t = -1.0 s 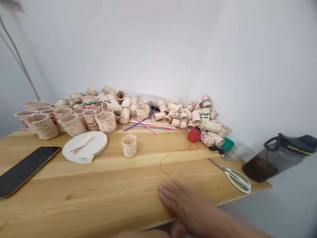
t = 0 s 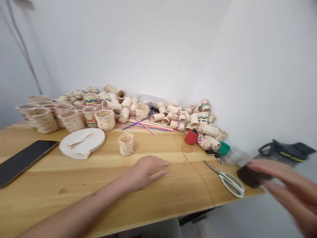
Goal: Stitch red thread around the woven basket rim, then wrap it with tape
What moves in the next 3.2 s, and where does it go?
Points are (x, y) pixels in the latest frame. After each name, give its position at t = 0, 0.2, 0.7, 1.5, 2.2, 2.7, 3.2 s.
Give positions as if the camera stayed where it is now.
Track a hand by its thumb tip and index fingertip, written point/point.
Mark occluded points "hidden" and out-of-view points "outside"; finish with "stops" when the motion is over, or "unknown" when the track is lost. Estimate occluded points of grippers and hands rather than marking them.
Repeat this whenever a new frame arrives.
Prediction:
red thread: (194, 168) (194, 168) (196, 163) (202, 145) (184, 144) hidden hidden
left hand: (171, 171)/(175, 165) (156, 194)/(164, 187) (158, 192)/(167, 184) (195, 142)/(194, 142) (143, 178)/(141, 184) (184, 128)/(184, 119) (89, 160)/(96, 161)
right hand: (238, 171)/(228, 163) (198, 152)/(195, 153) (190, 151)/(192, 154) (211, 136)/(204, 140) (250, 74)/(236, 91) unknown

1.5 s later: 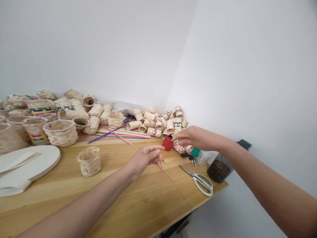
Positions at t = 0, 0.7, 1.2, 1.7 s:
red thread: (167, 153) (145, 157) hidden hidden
left hand: (164, 150)/(165, 150) (102, 206)/(104, 214) (156, 136)/(156, 126) (14, 200)/(32, 198)
right hand: (178, 142)/(174, 146) (201, 87)/(194, 100) unknown

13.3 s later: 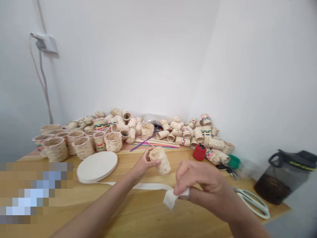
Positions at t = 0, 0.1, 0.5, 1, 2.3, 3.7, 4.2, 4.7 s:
small woven basket: (160, 160) (167, 158) (167, 156) (167, 158) (175, 155) (172, 161) stops
white tape strip: (171, 195) (178, 183) (175, 166) (171, 166) (167, 160) (169, 157) stops
left hand: (161, 160)/(158, 148) (170, 161)/(167, 149) (169, 158)/(167, 147) (169, 162)/(166, 151) (167, 156)/(164, 156) (169, 156)/(167, 158) (170, 156)/(167, 161) (170, 158)/(168, 161)
right hand: (176, 191)/(173, 196) (177, 171)/(174, 174) (172, 152)/(171, 154) (171, 155)/(173, 155) (172, 155)/(178, 144) (176, 152)/(175, 154) (179, 152)/(178, 154) (176, 150)/(169, 151)

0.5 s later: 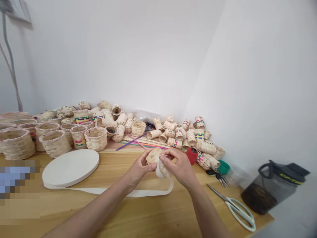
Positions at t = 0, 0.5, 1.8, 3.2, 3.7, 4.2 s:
small woven basket: (157, 160) (157, 162) (165, 159) (161, 166) stops
white tape strip: (164, 173) (160, 173) (156, 165) (159, 161) (161, 162) (161, 163)
left hand: (158, 164)/(157, 149) (158, 167)/(156, 154) (156, 160)/(153, 159) (159, 161)/(156, 163) (159, 162)/(155, 166) (160, 163)/(156, 167)
right hand: (163, 157)/(161, 158) (162, 159)/(163, 159) (162, 160)/(170, 147) (167, 156)/(166, 159) (170, 156)/(168, 159) (167, 154)/(159, 154)

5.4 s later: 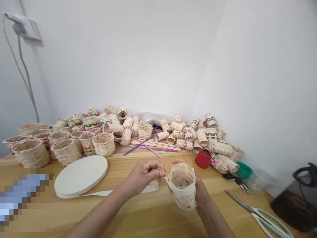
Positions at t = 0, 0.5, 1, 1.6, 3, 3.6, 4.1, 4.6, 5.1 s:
small woven basket: (183, 186) (185, 189) (179, 198) (177, 200) (170, 175) (166, 173) (155, 175) (121, 174) (87, 204)
white tape strip: (171, 185) (171, 187) (163, 180) (162, 177) (170, 168) (165, 170) (155, 174) (155, 166) (117, 205)
left hand: (166, 173)/(164, 177) (166, 174)/(165, 180) (167, 175)/(165, 180) (167, 173)/(166, 178) (159, 157)/(158, 149) (170, 171)/(159, 156) (160, 177)/(152, 160) (125, 169)/(123, 145) (78, 206)/(109, 157)
right hand: (188, 168)/(173, 164) (190, 170)/(170, 160) (186, 175)/(162, 162) (184, 179)/(159, 167) (177, 161)/(172, 155) (170, 167)/(169, 162) (160, 175)/(159, 166) (155, 176)/(148, 176) (117, 176)/(107, 201)

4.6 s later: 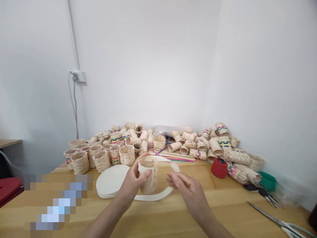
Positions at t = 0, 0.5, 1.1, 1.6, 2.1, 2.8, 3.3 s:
small woven basket: (148, 174) (131, 191) (123, 204) (124, 201) (124, 188) (124, 181) (126, 180)
white tape strip: (173, 169) (150, 194) (145, 180) (145, 183) (141, 192) (136, 191) (133, 187)
left hand: (152, 169)/(147, 153) (130, 188)/(139, 161) (115, 199)/(134, 168) (116, 197)/(131, 169) (122, 184)/(125, 163) (127, 181)/(120, 160) (129, 181)/(121, 160)
right hand: (174, 176)/(168, 177) (148, 173)/(141, 193) (153, 178)/(155, 186) (152, 181)/(155, 191) (136, 190)/(138, 197) (132, 187)/(134, 194) (132, 184)/(130, 190)

